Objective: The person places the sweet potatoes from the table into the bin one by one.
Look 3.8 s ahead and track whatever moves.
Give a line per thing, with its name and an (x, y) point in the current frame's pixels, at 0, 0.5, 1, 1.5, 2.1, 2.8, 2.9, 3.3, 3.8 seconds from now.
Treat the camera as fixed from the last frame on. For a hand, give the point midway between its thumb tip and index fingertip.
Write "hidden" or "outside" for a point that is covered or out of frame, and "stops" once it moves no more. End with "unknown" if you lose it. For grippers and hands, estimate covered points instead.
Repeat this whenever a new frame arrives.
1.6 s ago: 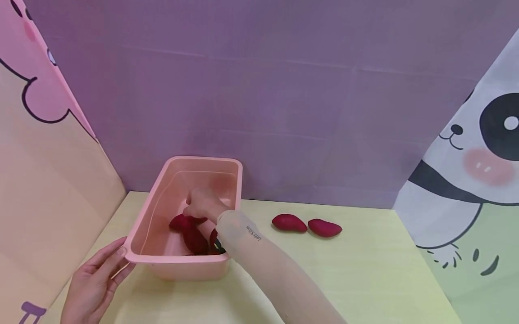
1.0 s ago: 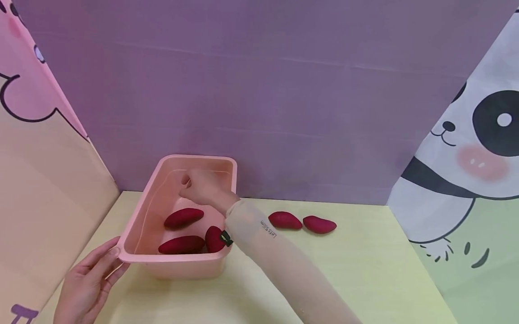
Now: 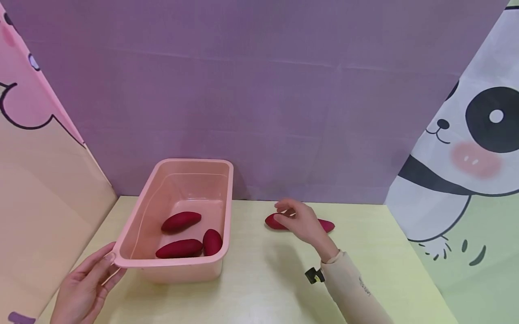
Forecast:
right hand: (267, 211) (308, 219) (320, 220) (317, 217) (315, 224) stops

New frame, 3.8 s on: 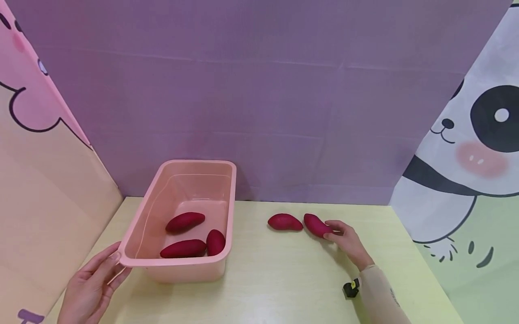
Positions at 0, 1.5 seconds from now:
curved red sweet potato: (318, 227) (243, 190)
right hand: (315, 226) (245, 190)

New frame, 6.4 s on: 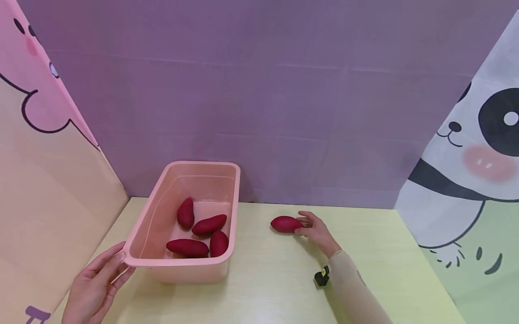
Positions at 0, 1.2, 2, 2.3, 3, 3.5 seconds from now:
plump red sweet potato: (287, 225) (279, 217) (256, 190) (233, 180) (188, 189) (181, 212)
right hand: (288, 219) (280, 217) (259, 191) (238, 180) (191, 187) (181, 208)

